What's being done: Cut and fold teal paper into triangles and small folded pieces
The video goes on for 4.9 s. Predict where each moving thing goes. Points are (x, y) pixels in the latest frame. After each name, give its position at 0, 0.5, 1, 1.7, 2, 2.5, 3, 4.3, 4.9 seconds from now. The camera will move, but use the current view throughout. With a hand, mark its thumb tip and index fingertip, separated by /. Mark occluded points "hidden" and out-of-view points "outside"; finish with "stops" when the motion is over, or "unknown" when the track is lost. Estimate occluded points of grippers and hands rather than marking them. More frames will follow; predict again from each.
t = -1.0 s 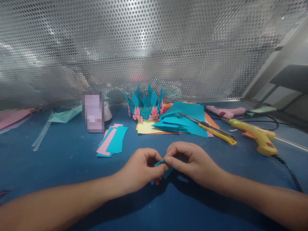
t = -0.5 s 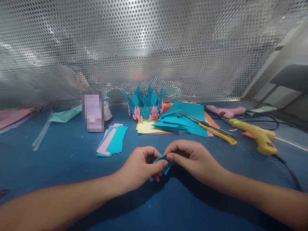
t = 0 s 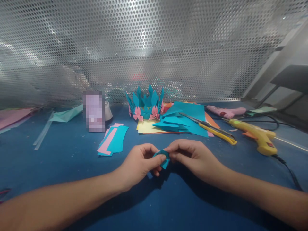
small folded teal paper piece: (163, 158) (163, 158) (163, 161) (163, 162) (167, 163) (166, 161) (166, 159) (169, 170) (172, 176)
left hand: (168, 156)/(161, 160) (169, 156)/(159, 160) (172, 161)/(162, 163) (172, 165)/(165, 164) (172, 160)/(168, 160) (170, 157)/(168, 159) (170, 159)/(167, 158) (167, 162)/(167, 162) (166, 168)/(171, 170)
right hand: (170, 155)/(166, 156) (170, 155)/(165, 155) (169, 155)/(166, 156) (172, 158)/(165, 160) (172, 157)/(166, 159) (175, 158)/(166, 160) (169, 154)/(170, 156) (168, 166)/(171, 158) (171, 171)/(173, 167)

